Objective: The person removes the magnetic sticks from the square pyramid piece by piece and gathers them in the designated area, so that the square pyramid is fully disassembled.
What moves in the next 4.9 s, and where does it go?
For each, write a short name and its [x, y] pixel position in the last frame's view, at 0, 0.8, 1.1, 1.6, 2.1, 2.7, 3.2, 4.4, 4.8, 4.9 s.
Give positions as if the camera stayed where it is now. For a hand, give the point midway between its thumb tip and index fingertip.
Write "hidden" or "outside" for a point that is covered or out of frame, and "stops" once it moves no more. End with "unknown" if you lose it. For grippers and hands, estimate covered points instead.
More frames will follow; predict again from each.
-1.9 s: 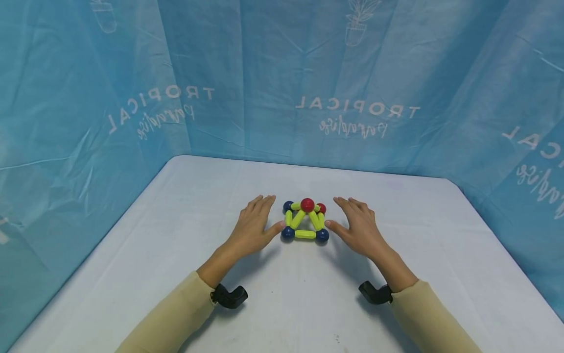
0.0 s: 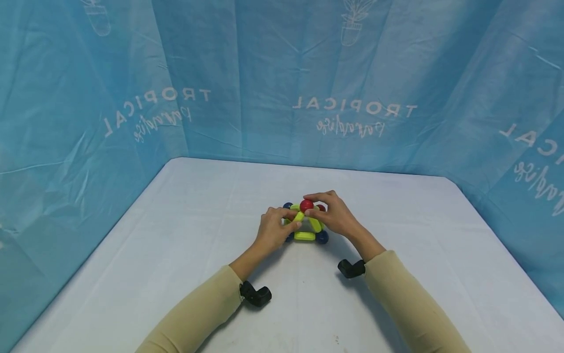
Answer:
magnetic stick-and-ball structure: [305, 226] [313, 232] [314, 232] [314, 231] [313, 231] [311, 234] stops
red magnetic ball: [306, 206] [315, 213] stops
yellow-green magnetic stick: [295, 208] [304, 214] [304, 215] [305, 213] [304, 214] [301, 220] [302, 219] [299, 225] [293, 221] [289, 220]
yellow-green magnetic stick: [298, 219] [306, 227] [306, 227] [301, 227] [297, 230] [306, 239] [306, 240] [314, 245] stops
left hand: [293, 220] [303, 228] [302, 228] [297, 227] [291, 231] [301, 240] [292, 218] [298, 225] [289, 221] [285, 220]
right hand: [298, 205] [308, 213] [308, 213] [308, 212] [308, 212] [307, 214] stops

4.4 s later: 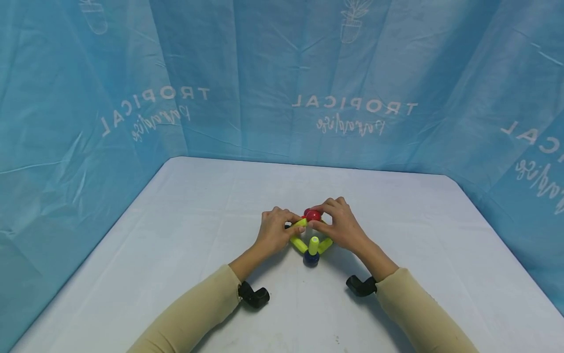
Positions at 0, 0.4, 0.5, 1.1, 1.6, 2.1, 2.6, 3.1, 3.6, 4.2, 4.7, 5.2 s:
magnetic stick-and-ball structure: [311, 237] [311, 237] [310, 237] [309, 236] [313, 237] [311, 237] [311, 237] [310, 242] [310, 242] [308, 244] [309, 252] [300, 253]
red magnetic ball: [314, 216] [315, 214] [315, 214] [317, 209] [321, 200] [316, 200] [315, 200] [311, 205] [312, 204] [326, 201] [325, 202] [332, 207]
yellow-green magnetic stick: hidden hidden hidden hidden [310, 210] [305, 211] [306, 210] [301, 216] [299, 215] [290, 216] [284, 229] [276, 226]
yellow-green magnetic stick: [299, 225] [293, 221] [288, 220] [287, 226] [293, 234] [292, 237] [292, 237] [293, 247] [293, 247] [291, 249] [301, 266] [286, 263]
yellow-green magnetic stick: [314, 245] [314, 245] [314, 245] [322, 244] [332, 244] [331, 243] [331, 243] [333, 247] [333, 247] [332, 248] [338, 250] [327, 255]
left hand: [298, 225] [289, 220] [285, 220] [283, 226] [288, 235] [289, 209] [301, 209] [298, 216] [295, 215] [285, 215] [281, 230] [272, 227]
right hand: [303, 218] [305, 216] [305, 216] [307, 210] [312, 199] [308, 199] [308, 200] [301, 205] [303, 203] [317, 200] [316, 202] [322, 207]

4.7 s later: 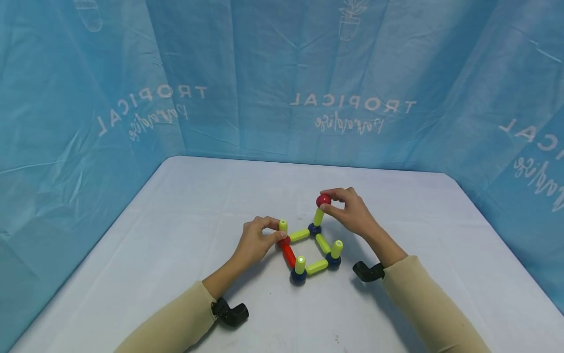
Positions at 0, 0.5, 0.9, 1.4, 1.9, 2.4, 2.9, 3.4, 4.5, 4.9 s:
magnetic stick-and-ball structure: [308, 251] [299, 252] [289, 243] [292, 237] [285, 234] [281, 234] [274, 239] stops
red magnetic ball: [323, 201] [330, 206] [339, 215] [342, 220] [336, 221] [332, 222] [325, 224] [323, 224] [338, 222] [334, 207]
yellow-green magnetic stick: [283, 228] [275, 225] [271, 213] [274, 206] [267, 204] [265, 207] [256, 205] stops
yellow-green magnetic stick: [300, 265] [285, 263] [269, 247] [271, 238] [263, 235] [258, 234] [248, 231] stops
yellow-green magnetic stick: [337, 249] [325, 254] [310, 248] [310, 241] [303, 238] [298, 238] [288, 240] stops
left hand: [280, 229] [270, 226] [266, 213] [269, 206] [263, 204] [266, 181] [306, 198] [300, 218] stops
right hand: [315, 201] [321, 206] [329, 213] [335, 220] [329, 221] [325, 223] [318, 225] [315, 225] [329, 222] [327, 207]

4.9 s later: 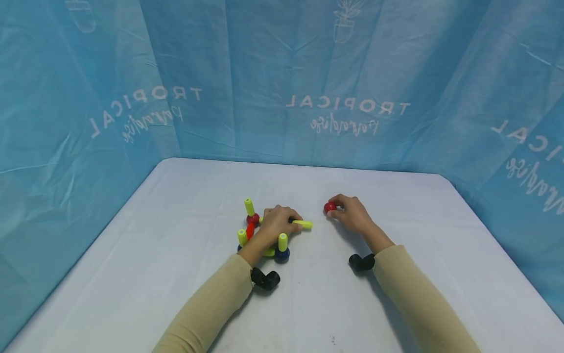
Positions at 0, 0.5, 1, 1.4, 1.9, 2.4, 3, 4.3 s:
magnetic stick-and-ball structure: [268, 242] [268, 242] [268, 243] [268, 240] [268, 240] [267, 238] [298, 246] [322, 252]
red magnetic ball: [330, 208] [329, 195] stops
yellow-green magnetic stick: [249, 207] [249, 208] [249, 208] [249, 208] [250, 207] [250, 207] [279, 215] [287, 229]
yellow-green magnetic stick: [242, 237] [243, 238] [243, 238] [243, 238] [243, 238] [243, 238] [279, 250] [303, 255]
yellow-green magnetic stick: [283, 242] [284, 242] [284, 242] [284, 242] [284, 242] [284, 242] [321, 251] [346, 259]
left hand: [296, 223] [294, 223] [296, 223] [293, 207] [260, 199] [251, 205] [278, 216] [283, 229]
right hand: [323, 208] [323, 194] [325, 191] [321, 190] [280, 213] [269, 223] [296, 230] [317, 235]

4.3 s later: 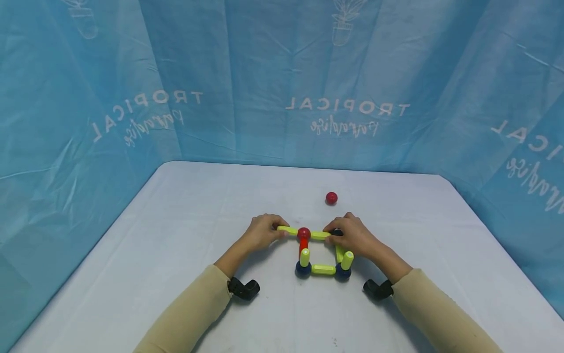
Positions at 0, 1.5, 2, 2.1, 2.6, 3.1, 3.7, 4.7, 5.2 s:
magnetic stick-and-ball structure: [323, 253] [337, 260] [334, 260] [334, 260] [334, 260] [333, 259] [334, 257] [320, 257] [320, 256]
yellow-green magnetic stick: [287, 230] [279, 208] [293, 199] stops
yellow-green magnetic stick: [304, 257] [320, 262] [315, 263] [314, 262] [314, 262] [314, 262] [308, 241] [303, 226] [303, 224]
yellow-green magnetic stick: [347, 260] [363, 268] [358, 268] [358, 268] [358, 268] [358, 268] [340, 271] [301, 260] [301, 260]
left hand: [283, 231] [275, 208] [287, 199] [288, 198] [290, 200] [288, 198] [278, 208] [291, 222] [301, 224]
right hand: [318, 236] [310, 236] [307, 236] [307, 236] [307, 236] [306, 237] [322, 234] [317, 238] [316, 239]

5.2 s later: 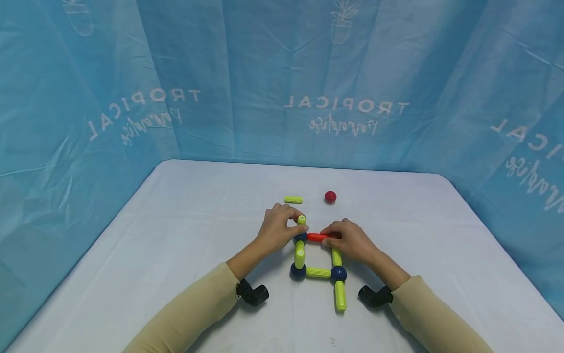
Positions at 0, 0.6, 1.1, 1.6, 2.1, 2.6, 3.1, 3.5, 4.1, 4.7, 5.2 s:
magnetic stick-and-ball structure: [319, 256] [319, 256] [333, 266] [332, 267] [333, 266] [333, 266] [332, 266] [331, 260] [331, 262] [308, 259] [308, 258]
yellow-green magnetic stick: [301, 224] [284, 233] [297, 241] [297, 241] [278, 217] [293, 204] stops
yellow-green magnetic stick: [300, 259] [300, 259] [315, 269] [312, 269] [313, 267] [313, 267] [313, 267] [310, 259] [306, 252] [293, 225] [294, 224]
left hand: [300, 224] [278, 232] [290, 241] [290, 240] [273, 216] [285, 203] [287, 201] [302, 251] [302, 253] [289, 224] [295, 224]

